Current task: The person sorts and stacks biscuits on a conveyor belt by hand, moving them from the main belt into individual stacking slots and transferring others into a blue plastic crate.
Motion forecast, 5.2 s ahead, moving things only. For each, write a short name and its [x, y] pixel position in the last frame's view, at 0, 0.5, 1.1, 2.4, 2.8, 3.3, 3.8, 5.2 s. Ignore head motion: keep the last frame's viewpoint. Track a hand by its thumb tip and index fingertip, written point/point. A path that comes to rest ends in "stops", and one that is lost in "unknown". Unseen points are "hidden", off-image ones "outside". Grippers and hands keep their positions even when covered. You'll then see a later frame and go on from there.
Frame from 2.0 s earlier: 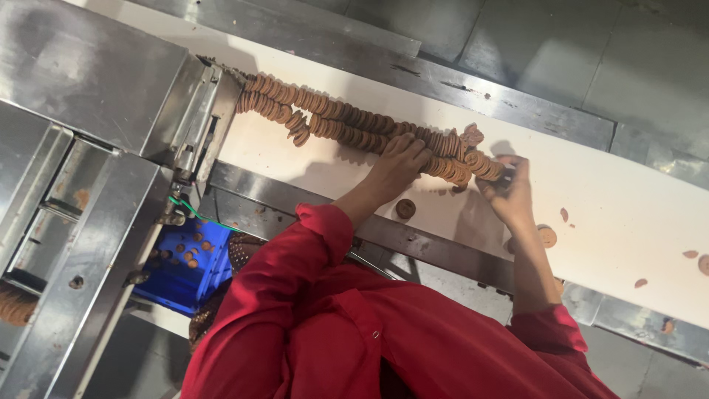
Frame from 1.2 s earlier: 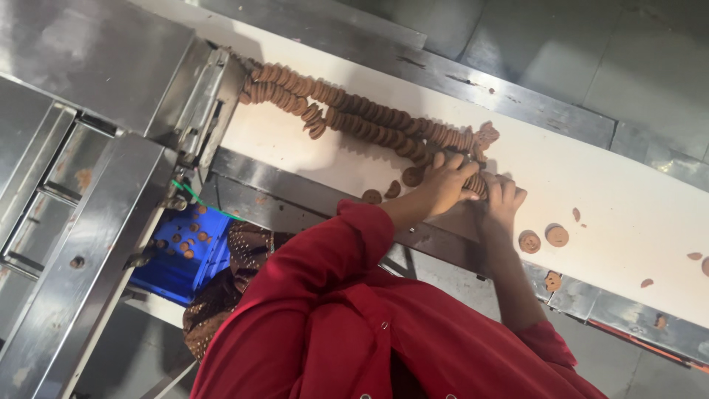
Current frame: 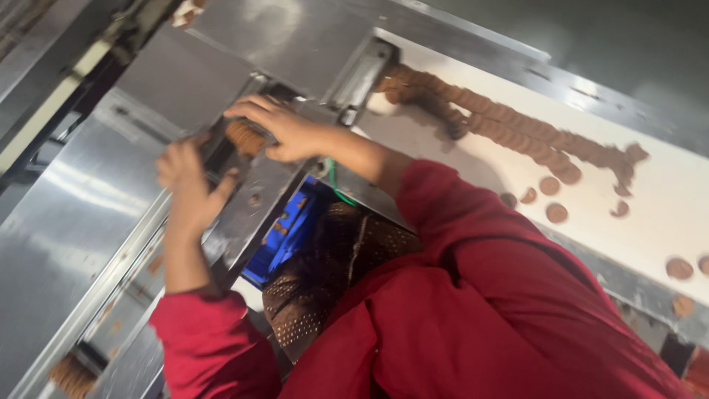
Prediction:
stack of brown biscuits: [194, 155] [316, 209] [316, 209] [316, 209] hidden hidden hidden hidden
stack of brown biscuits: [245, 136] [358, 148] [358, 148] [358, 148] hidden hidden hidden hidden
stack of brown biscuits: hidden [522, 119] [526, 142] [214, 199] [212, 254] hidden hidden hidden
stack of brown biscuits: hidden [554, 144] [569, 154] [270, 161] [239, 194] stops
stack of brown biscuits: hidden hidden hidden hidden [573, 132] [586, 161] [608, 180] [156, 240]
stack of brown biscuits: hidden hidden hidden hidden [626, 148] [635, 175] [655, 199] [219, 202]
left hand: [235, 178]/[207, 140] [475, 135]/[488, 117] [522, 161]/[541, 140] [240, 190]/[198, 167] [359, 144]/[356, 130] [572, 173]/[598, 148] [627, 213]/[630, 179] [201, 234]/[165, 216]
right hand: [269, 151]/[224, 114] [563, 170]/[598, 156] [552, 168]/[574, 147] [312, 157]/[277, 130] [625, 192]/[628, 174] [655, 185]/[668, 163] [627, 210]/[645, 185] [347, 206]/[321, 197]

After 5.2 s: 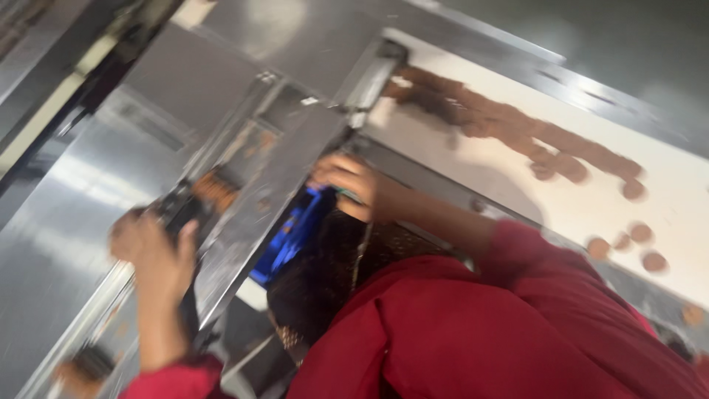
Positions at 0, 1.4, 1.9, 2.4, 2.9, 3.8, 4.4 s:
stack of brown biscuits: [150, 227] hidden hidden hidden outside hidden hidden
stack of brown biscuits: hidden [600, 160] [590, 172] [578, 176] [221, 304] outside outside
stack of brown biscuits: hidden hidden hidden hidden hidden [567, 142] [586, 165]
stack of brown biscuits: hidden hidden hidden hidden hidden [626, 164] [650, 183]
left hand: [196, 222]/[159, 202] [531, 175]/[536, 171] [564, 170]/[560, 172] [542, 164]/[546, 153] [298, 166]/[290, 152] [451, 158]/[456, 147] [564, 172]/[574, 162]
right hand: [346, 199]/[321, 188] [597, 202]/[599, 176] [550, 190]/[574, 177] [573, 174]/[571, 163] [322, 166]/[310, 158] [516, 181]/[513, 165] [642, 201]/[655, 180]

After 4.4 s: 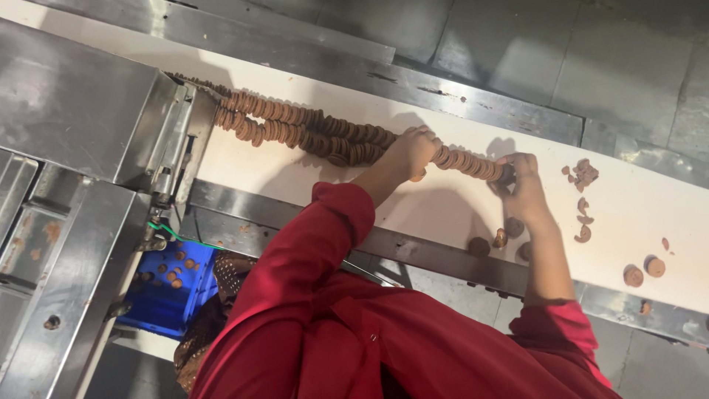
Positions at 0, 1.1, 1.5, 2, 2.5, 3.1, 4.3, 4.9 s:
stack of brown biscuits: [438, 155] outside outside outside stops
stack of brown biscuits: [485, 170] [41, 259] outside outside stops
stack of brown biscuits: hidden hidden hidden [327, 155] [352, 152] [378, 167] outside [171, 316]
stack of brown biscuits: hidden hidden hidden [390, 160] [390, 160] [414, 171] [101, 216] [57, 312]
left hand: [425, 163]/[432, 151] [92, 222]/[69, 197] [26, 309]/[14, 290] [105, 253]/[98, 246] [373, 182]/[367, 143] [389, 178]/[395, 156] outside/[131, 392] [179, 286]/[194, 268]
right hand: [490, 183]/[500, 160] [170, 202]/[148, 159] [54, 243]/outside [416, 200]/[404, 175] [438, 185]/[436, 175] [424, 191]/[420, 159] [47, 284]/outside [344, 177]/[345, 158]

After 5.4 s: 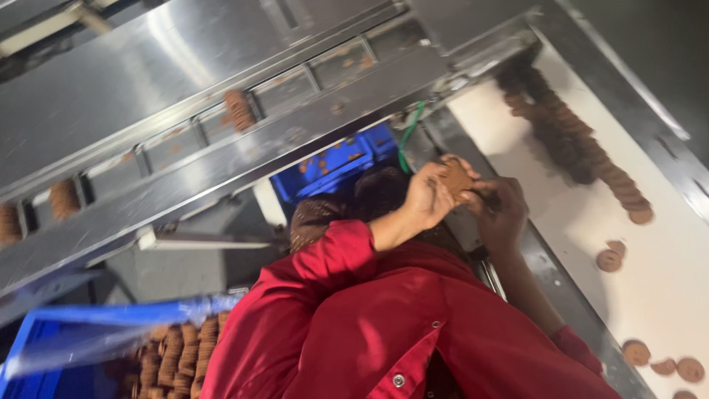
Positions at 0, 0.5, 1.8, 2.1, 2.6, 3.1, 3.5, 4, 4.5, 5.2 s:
stack of brown biscuits: [455, 177] [321, 197] [321, 109] [297, 114] [239, 125] [239, 125] hidden hidden hidden hidden
stack of brown biscuits: hidden hidden hidden hidden [579, 152] [579, 152] [607, 174] [600, 204] [563, 121] [210, 58]
stack of brown biscuits: hidden hidden hidden hidden [616, 192] [616, 192] [682, 214] [629, 236] [552, 164] [322, 71]
left hand: [442, 166]/[460, 165] [329, 180]/[343, 172] [236, 60]/[237, 57] [210, 47]/[210, 47] [171, 47]/[167, 61] [457, 119]/[471, 111] [564, 181]/[580, 175] [570, 234]/[589, 211] [503, 172]/[533, 146] [267, 123]/[270, 62]
right hand: [464, 193]/[477, 187] [447, 203]/[450, 196] [630, 356]/[647, 355] [614, 350]/[645, 352] [580, 315]/[586, 303] [580, 241]/[604, 237] [604, 238]/[644, 230] [568, 233]/[604, 218] [516, 182]/[536, 154] [319, 85]/[299, 36]

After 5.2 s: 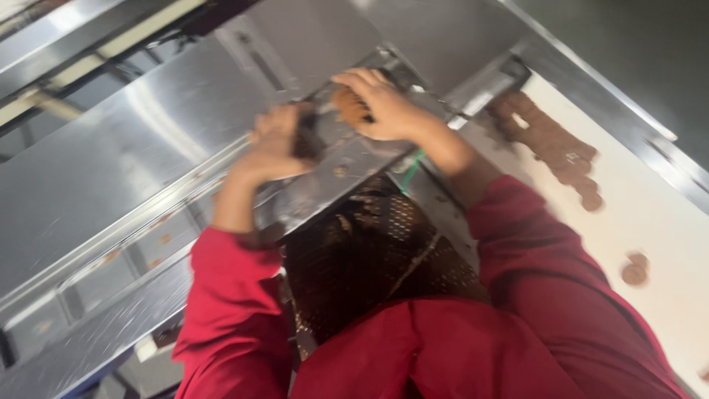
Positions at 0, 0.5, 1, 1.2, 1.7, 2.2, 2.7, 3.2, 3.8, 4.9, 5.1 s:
stack of brown biscuits: [297, 131] [387, 152] [387, 152] [387, 152] [387, 152] [387, 152] [387, 152] hidden hidden hidden hidden
stack of brown biscuits: [351, 106] [213, 195] [213, 195] [213, 195] [213, 195] [213, 195] [213, 195] [213, 195] hidden hidden hidden
stack of brown biscuits: hidden [533, 124] [545, 135] [551, 152] [561, 173] [421, 101] [296, 139] [341, 164] stops
stack of brown biscuits: hidden [565, 155] [592, 168] [604, 182] [612, 203] [578, 160] [336, 108] [393, 126] stops
stack of brown biscuits: hidden hidden hidden hidden hidden hidden hidden [527, 112] [537, 136] [379, 230] [349, 252]
stack of brown biscuits: hidden hidden hidden hidden hidden hidden hidden [563, 146] [585, 156] [443, 167] [355, 150]
left hand: [311, 167]/[307, 108] [475, 155]/[496, 138] [537, 145]/[554, 139] [539, 164]/[554, 159] [545, 192]/[564, 170] [414, 134]/[424, 103] [315, 153]/[321, 111] [417, 149]/[430, 139] [526, 139]/[535, 131] [371, 221]/[378, 217] [338, 246]/[347, 236]
right hand: [356, 123]/[334, 79] [569, 225]/[613, 201] [562, 193]/[588, 169] [578, 204]/[594, 177] [575, 207]/[587, 190] [548, 170]/[566, 140] [351, 112]/[326, 71] [583, 173]/[612, 153] [578, 172]/[593, 150] [441, 165]/[434, 146] [375, 140]/[360, 131]

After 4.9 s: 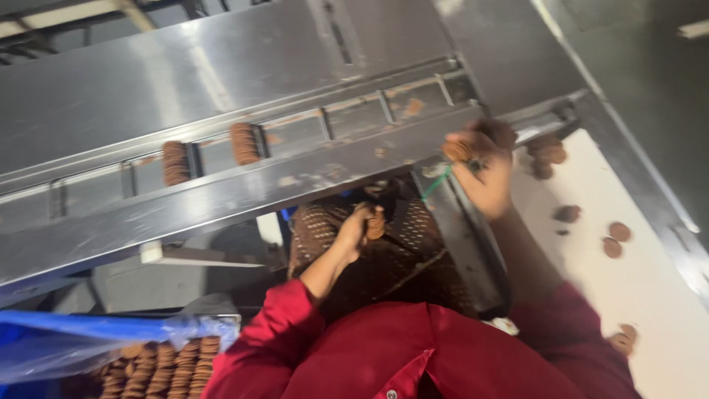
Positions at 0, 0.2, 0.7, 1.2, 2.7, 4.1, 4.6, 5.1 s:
stack of brown biscuits: [374, 224] [341, 237] [306, 242] [287, 242] [394, 219] [166, 365] outside [132, 379]
stack of brown biscuits: [463, 149] [384, 116] [336, 126] [336, 126] [336, 126] hidden hidden hidden
left hand: [370, 212]/[377, 211] [331, 227]/[343, 221] [292, 225]/[310, 225] [277, 234]/[292, 231] [379, 211]/[393, 205] [178, 362]/[165, 356] outside [162, 341]/[137, 358]
right hand: [455, 164]/[455, 142] [399, 127]/[388, 113] [411, 111]/[398, 90] [572, 238]/[585, 223] [612, 257]/[620, 257] unknown

